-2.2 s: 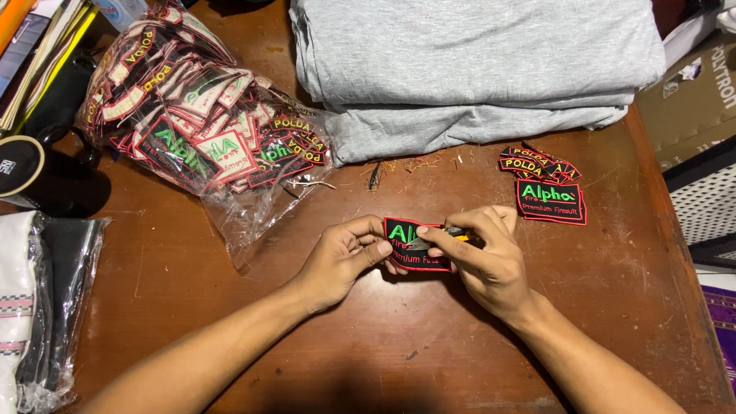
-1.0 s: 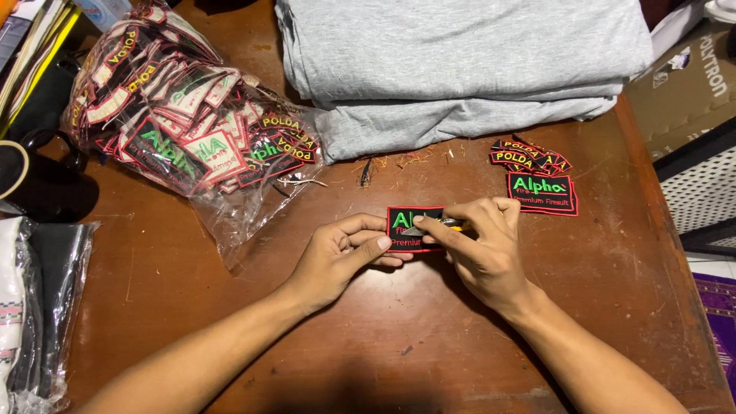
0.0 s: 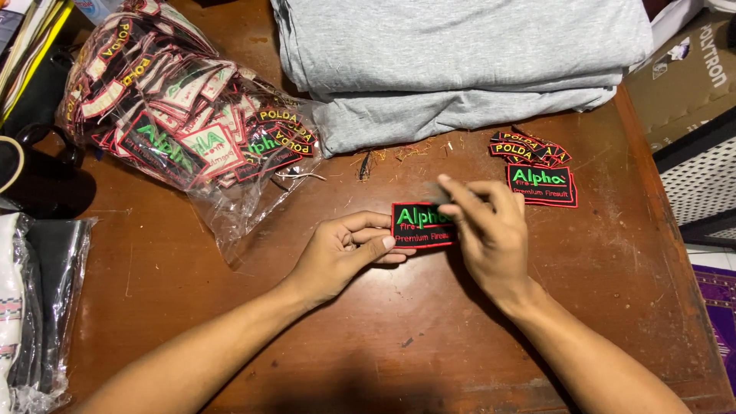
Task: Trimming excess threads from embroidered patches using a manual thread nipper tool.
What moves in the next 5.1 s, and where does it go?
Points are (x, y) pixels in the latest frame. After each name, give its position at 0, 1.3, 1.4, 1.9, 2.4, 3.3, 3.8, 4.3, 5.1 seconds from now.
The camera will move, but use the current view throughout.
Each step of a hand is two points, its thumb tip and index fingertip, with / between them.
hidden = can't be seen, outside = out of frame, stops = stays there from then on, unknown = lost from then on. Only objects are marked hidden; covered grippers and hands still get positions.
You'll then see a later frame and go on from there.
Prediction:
black Alpha patches with red border: (424, 225) (394, 234) (397, 230) (392, 232) (392, 236) (395, 236) (386, 239) (368, 224) (373, 230)
yellow and black thread nipper: (454, 201) (458, 236) (460, 235) (459, 236) (456, 240) (440, 243) (452, 229) (437, 212) (437, 220)
left hand: (393, 241)/(404, 224) (378, 220)/(377, 187) (356, 207)/(364, 187) (393, 241)/(382, 191) (400, 255)/(392, 193) (393, 238)/(384, 238) (394, 232)/(396, 229) (379, 215)/(381, 226) (381, 221)/(390, 219)
right hand: (446, 208)/(443, 180) (424, 225)/(418, 223) (427, 222)/(422, 220) (425, 225)/(420, 223) (423, 228)/(419, 226) (407, 252)/(416, 225) (422, 229)/(425, 198) (427, 226)/(419, 202) (429, 234)/(416, 211)

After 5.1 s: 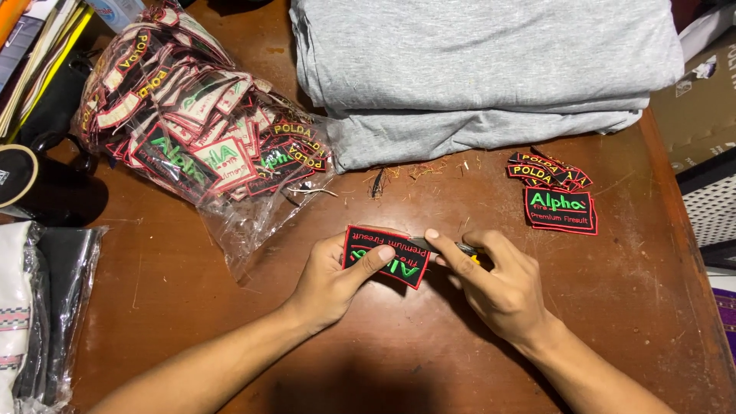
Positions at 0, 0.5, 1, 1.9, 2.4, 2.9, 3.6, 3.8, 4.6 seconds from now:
left hand: (396, 249)/(404, 245) (390, 252)/(405, 242) (390, 251)/(403, 241) (389, 247)/(397, 247) (398, 258)/(408, 248) (397, 256)/(408, 251) (398, 258)/(398, 255) stops

